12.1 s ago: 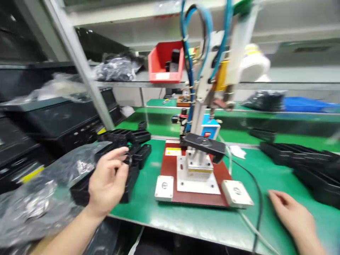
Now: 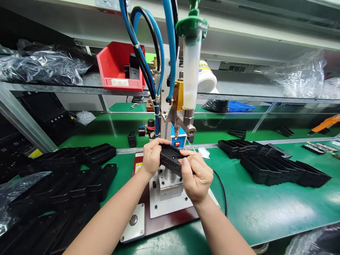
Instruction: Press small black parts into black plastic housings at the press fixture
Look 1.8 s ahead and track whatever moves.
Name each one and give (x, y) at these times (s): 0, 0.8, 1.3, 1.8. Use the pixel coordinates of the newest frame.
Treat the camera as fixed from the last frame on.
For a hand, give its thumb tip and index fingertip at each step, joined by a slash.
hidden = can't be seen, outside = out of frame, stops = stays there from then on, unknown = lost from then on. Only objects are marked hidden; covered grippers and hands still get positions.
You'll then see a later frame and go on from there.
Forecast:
black plastic housing: (172, 159) (171, 166) (171, 220) outside
left hand: (161, 145)/(170, 144) (144, 150)/(154, 150) outside/(149, 205) outside
right hand: (186, 158)/(179, 168) (175, 190)/(187, 158) (194, 232)/(184, 191) outside/(175, 225)

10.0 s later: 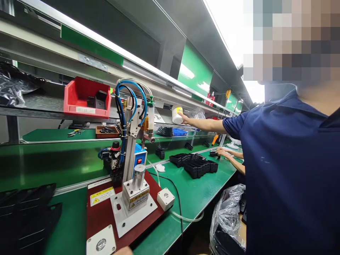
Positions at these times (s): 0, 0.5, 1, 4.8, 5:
black ribbed plate with round centre: hidden hidden (139, 201) (132, 160) (142, 158)
black plastic housing: hidden hidden (140, 214) (132, 166) (142, 163)

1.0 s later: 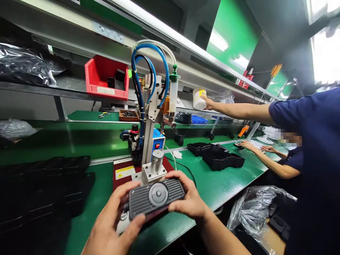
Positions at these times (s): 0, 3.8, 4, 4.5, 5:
black ribbed plate with round centre: (157, 196) (150, 147) (161, 145) (166, 151) (166, 151)
black plastic housing: (159, 210) (150, 152) (160, 151) (167, 155) (167, 157)
right hand: (170, 212)/(165, 178) (191, 172)/(193, 179) stops

